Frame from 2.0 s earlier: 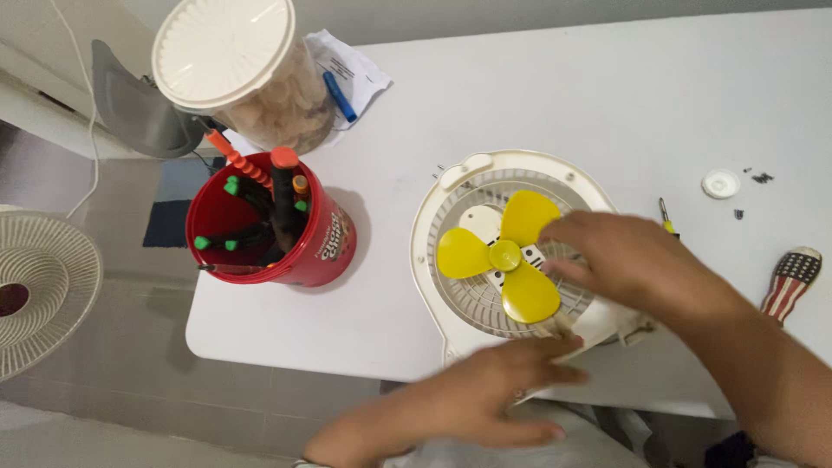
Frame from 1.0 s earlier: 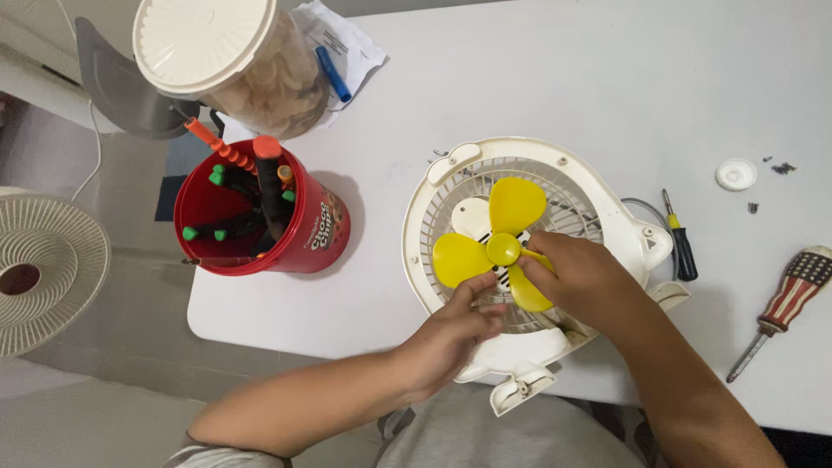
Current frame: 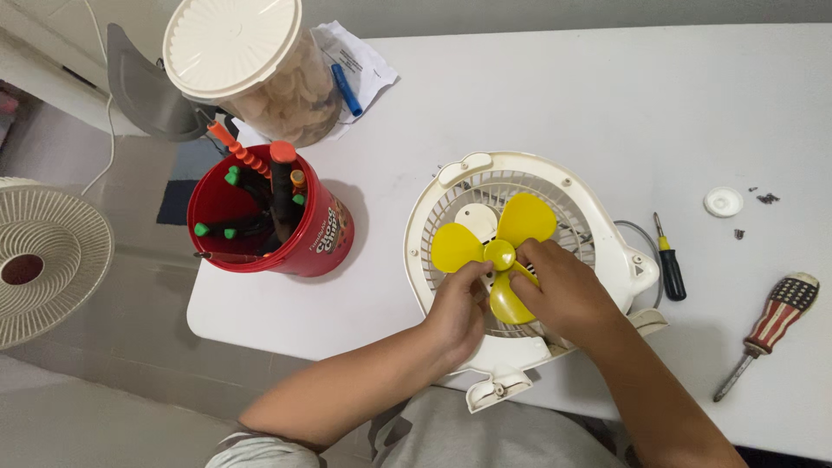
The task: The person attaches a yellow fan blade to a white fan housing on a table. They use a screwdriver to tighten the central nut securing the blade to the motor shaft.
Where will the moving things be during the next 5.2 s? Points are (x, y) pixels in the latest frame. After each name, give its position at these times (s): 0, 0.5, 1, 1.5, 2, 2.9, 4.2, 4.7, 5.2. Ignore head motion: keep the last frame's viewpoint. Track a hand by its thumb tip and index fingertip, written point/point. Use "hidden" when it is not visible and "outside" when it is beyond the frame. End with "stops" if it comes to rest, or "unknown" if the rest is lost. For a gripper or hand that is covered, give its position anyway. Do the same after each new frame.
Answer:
yellow three-blade fan propeller: (499, 255) (503, 256) (503, 256) (490, 249) (493, 253) (494, 253) (495, 251) (488, 248) (486, 245)
white fan housing with grille: (517, 264) (519, 263) (517, 262) (503, 260) (513, 262) (515, 258) (516, 260) (508, 257) (504, 250)
black and yellow screwdriver: (670, 263) (670, 263) (670, 263) (672, 257) (674, 254) (470, 260) (472, 256) (471, 259) (476, 252)
left hand: (486, 266)/(492, 260) (486, 267)/(491, 260) (482, 266)/(486, 258) (471, 262)/(475, 254) (469, 264)/(475, 260) (472, 265)/(483, 263) (467, 267)/(480, 253) (455, 274)/(468, 242) (478, 335)/(472, 290)
right hand: (516, 278)/(524, 264) (517, 275)/(531, 264) (517, 276)/(530, 261) (580, 239)/(585, 222) (669, 281)/(699, 261) (476, 278)/(466, 238) (476, 279)/(466, 248) (480, 279)/(466, 249) (483, 273)/(470, 241)

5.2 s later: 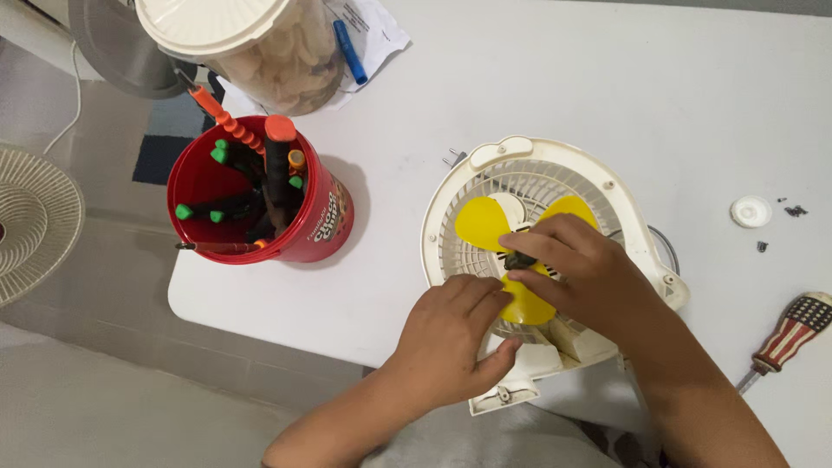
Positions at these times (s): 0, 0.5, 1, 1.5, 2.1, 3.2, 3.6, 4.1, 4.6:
yellow three-blade fan propeller: (520, 246) (519, 246) (520, 245) (523, 253) (519, 252) (530, 236) (532, 238) (517, 240) (532, 264)
black and yellow screwdriver: (519, 260) (517, 267) (523, 268) (635, 235) (564, 272) (582, 256) (594, 295) (590, 302) (602, 304)
left hand: (513, 347)/(506, 296) (522, 353)/(510, 285) (525, 353)/(511, 283) (521, 350)/(508, 295) (506, 269)/(523, 259) (497, 275)/(502, 249) (495, 272)/(502, 243) (493, 262)/(501, 245) (503, 262)/(514, 245)
right hand: (517, 278)/(507, 244) (515, 279)/(510, 254) (510, 282)/(507, 251) (600, 241)/(600, 230) (564, 285)/(558, 259) (571, 264)/(559, 242) (568, 266)/(556, 237) (563, 273)/(560, 243) (558, 273)/(565, 254)

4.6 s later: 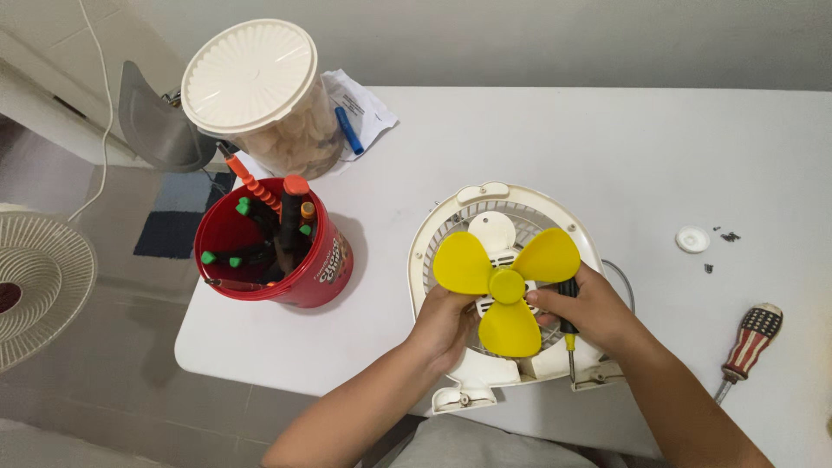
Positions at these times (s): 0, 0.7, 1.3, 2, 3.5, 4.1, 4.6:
yellow three-blade fan propeller: (506, 286) (504, 264) (523, 260) (512, 274) (504, 263) stops
left hand: (481, 283)/(490, 270) (479, 281)/(488, 265) (485, 280)/(478, 244) (489, 279)/(491, 259) (482, 275)/(485, 255) stops
right hand: (529, 292)/(535, 280) (531, 282)/(536, 269) (541, 280)/(540, 273) (534, 283)/(540, 275) (531, 274)/(532, 261) (540, 280)/(532, 257) (534, 277)/(532, 252)

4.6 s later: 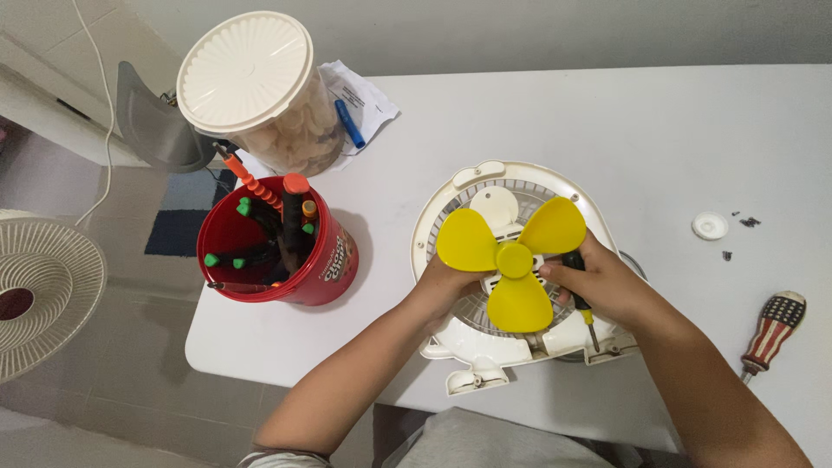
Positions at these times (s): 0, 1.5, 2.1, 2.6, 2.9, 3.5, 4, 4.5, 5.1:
black and yellow screwdriver: (581, 302) (585, 300) (577, 308) (543, 304) (533, 299) (527, 296) (528, 292) (529, 292) (538, 296)
left hand: (491, 264)/(491, 245) (484, 248)/(493, 239) stops
right hand: (544, 268)/(541, 242) (542, 260)/(537, 235) (574, 317)/(601, 290) (531, 312)/(549, 312) (518, 313)/(543, 289) (524, 311)/(546, 291) (530, 307)/(545, 294) (513, 308)/(540, 291) (530, 306)/(569, 301)

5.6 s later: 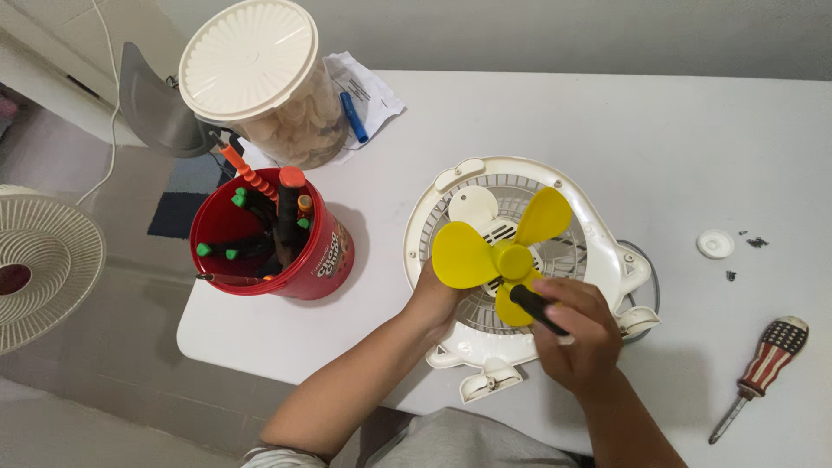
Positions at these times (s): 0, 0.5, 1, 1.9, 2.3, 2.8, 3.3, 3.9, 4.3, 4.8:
right hand: (541, 314)/(561, 311) (533, 318)/(559, 312) (530, 320)/(551, 314) (525, 314)/(556, 310) (510, 315)/(551, 300) (544, 311)/(563, 307) (518, 325)/(552, 306) (542, 318)/(561, 309) (529, 324)/(540, 325) (514, 323)/(542, 319)

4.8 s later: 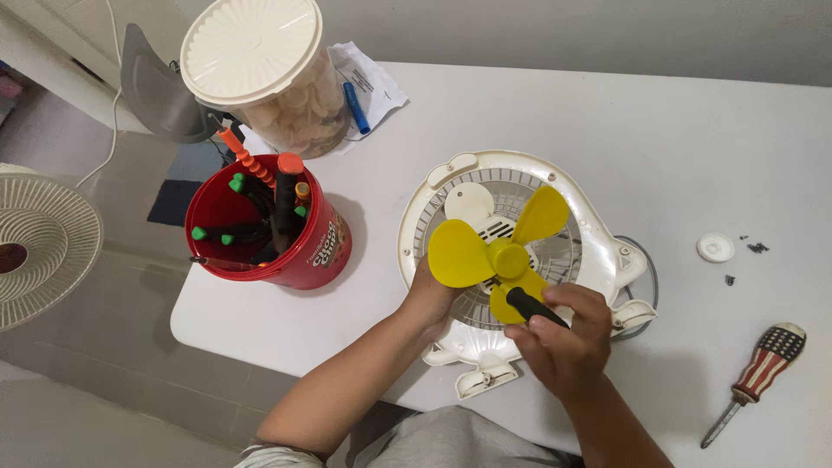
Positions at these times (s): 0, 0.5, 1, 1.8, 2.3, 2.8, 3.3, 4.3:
yellow three-blade fan propeller: (510, 260) (510, 262) (510, 260) (509, 260) (507, 259) (507, 259) (507, 246) (507, 234)
black and yellow screwdriver: (529, 307) (530, 302) (532, 307) (531, 305) (526, 312) (527, 315) (537, 278) hidden
right hand: (512, 323)/(539, 320) (522, 310)/(556, 306) (523, 323)/(544, 320) (532, 320)/(543, 314) (504, 324)/(537, 307) (535, 329)/(558, 325) (493, 292)/(507, 272) (508, 275)/(511, 262)

